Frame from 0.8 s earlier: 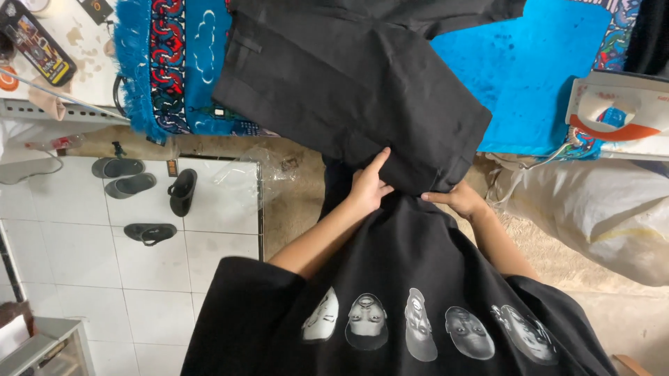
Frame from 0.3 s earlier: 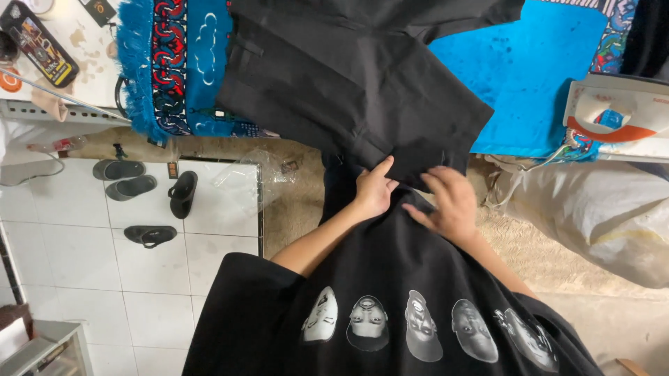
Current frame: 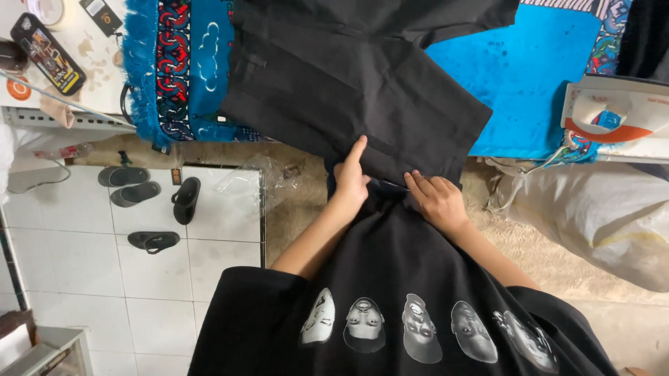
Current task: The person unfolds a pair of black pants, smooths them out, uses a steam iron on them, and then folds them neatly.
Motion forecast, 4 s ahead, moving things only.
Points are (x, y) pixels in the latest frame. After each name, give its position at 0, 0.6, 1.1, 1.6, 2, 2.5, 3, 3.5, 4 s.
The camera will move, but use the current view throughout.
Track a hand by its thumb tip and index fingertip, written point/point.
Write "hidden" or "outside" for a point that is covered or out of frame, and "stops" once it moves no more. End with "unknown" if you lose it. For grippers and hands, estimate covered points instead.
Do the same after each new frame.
black short pants: (361, 68) (362, 63) (366, 66) (363, 65) (367, 57) (369, 27) outside (370, 18) (371, 17)
left hand: (371, 129)/(355, 148) (264, 102)/(238, 116) (243, 114)/(232, 112) (250, 116)/(232, 143) (240, 124)/(256, 112) (239, 53)/(269, 52) outside (242, 92)/(238, 98) (254, 107)/(215, 98)
right hand: (416, 189)/(409, 177) (425, 180)/(431, 187) (425, 179)/(431, 187) (434, 189)/(432, 189) (449, 177)/(436, 152) (457, 128)/(455, 119) outside (449, 135)/(429, 101) (435, 163)/(433, 116)

